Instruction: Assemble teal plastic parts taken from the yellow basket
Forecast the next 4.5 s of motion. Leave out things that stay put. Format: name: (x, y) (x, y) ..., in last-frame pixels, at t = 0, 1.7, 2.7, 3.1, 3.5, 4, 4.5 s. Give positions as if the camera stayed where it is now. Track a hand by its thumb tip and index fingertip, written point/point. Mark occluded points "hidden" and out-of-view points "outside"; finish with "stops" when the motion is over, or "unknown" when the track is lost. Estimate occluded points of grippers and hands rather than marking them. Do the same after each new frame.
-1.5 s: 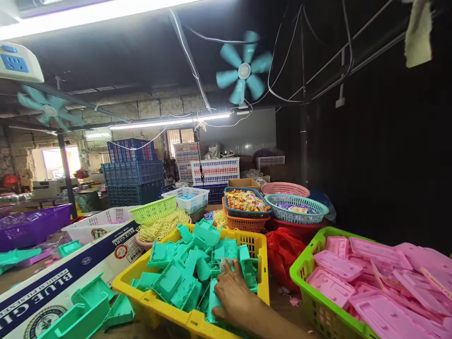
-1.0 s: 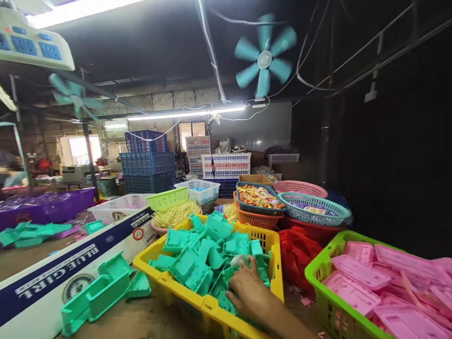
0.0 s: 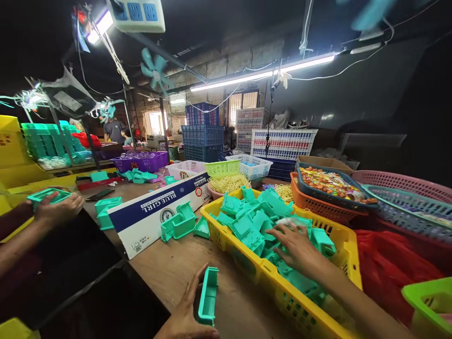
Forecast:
teal plastic half shell, plain: (208, 295) (198, 303) (207, 311) (208, 313) (210, 316) (218, 320) (219, 321)
left hand: (215, 336)/(206, 266) outside/(197, 272) outside/(207, 275) outside/(207, 276) outside/(209, 279) outside/(217, 283) outside/(217, 283)

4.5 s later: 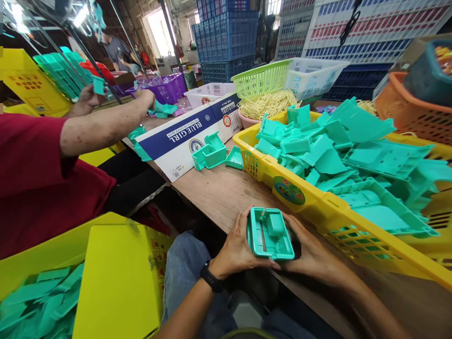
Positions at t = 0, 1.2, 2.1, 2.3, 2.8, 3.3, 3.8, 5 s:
left hand: (283, 274)/(255, 206) (286, 284)/(260, 209) (288, 290)/(261, 211) (290, 288)/(263, 210) (290, 278)/(261, 208) (289, 277)/(260, 208) (288, 277)/(260, 208) (289, 284)/(261, 207)

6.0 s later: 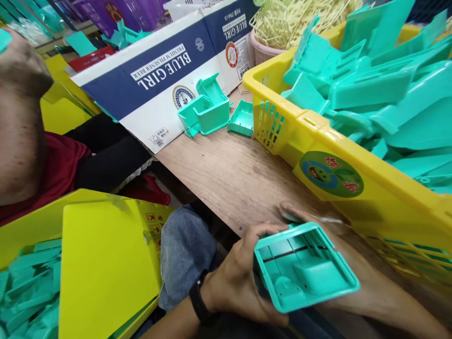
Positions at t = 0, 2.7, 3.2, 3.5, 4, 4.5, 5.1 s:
teal plastic half shell, plain: (293, 245) (354, 289) (351, 295) (359, 308) (283, 223) (284, 224) (287, 228)
teal plastic half shell with molded bumps: (311, 280) outside outside outside (303, 239) (309, 242) (309, 241)
left hand: (294, 327)/(280, 232) outside/(297, 255) unknown

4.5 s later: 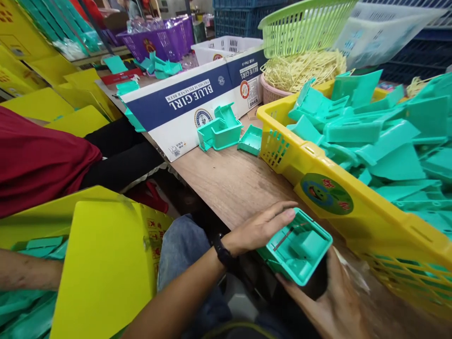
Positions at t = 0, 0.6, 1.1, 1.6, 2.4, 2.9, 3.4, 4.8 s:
teal plastic half shell, plain: (286, 235) (289, 238) (300, 250) (340, 277) (352, 284) (310, 254) (309, 269) (318, 279)
teal plastic half shell with molded bumps: (309, 252) (309, 251) (328, 275) (401, 318) outside (316, 285) (312, 304) (323, 332)
left hand: (299, 211)/(303, 205) (293, 219)/(300, 213) (292, 231)/(294, 218) (322, 297)/(310, 236) outside/(317, 278) (304, 297)/(292, 244) (316, 312)/(303, 260) outside/(326, 268)
right hand: (283, 267)/(317, 233) (288, 277)/(314, 224) (379, 272)/(320, 231) outside/(340, 264) (447, 301)/(356, 247) (425, 333)/(374, 227) (349, 320)/(317, 259) (366, 302)/(311, 264)

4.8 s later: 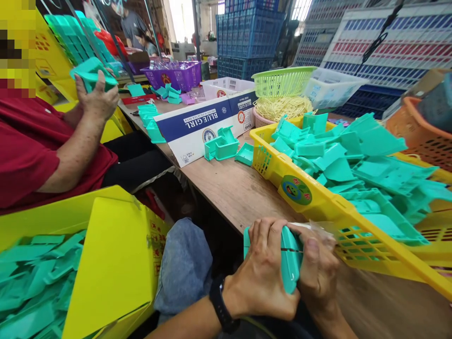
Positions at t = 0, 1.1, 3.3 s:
teal plastic half shell, plain: (288, 239) (277, 227) (265, 242)
teal plastic half shell with molded bumps: (290, 269) (285, 255) (256, 274)
left hand: (290, 283)/(292, 228) (266, 256)/(275, 219) (260, 286)/(237, 209)
right hand: (310, 240)/(284, 228) (291, 242)/(292, 245) (263, 278)/(277, 239)

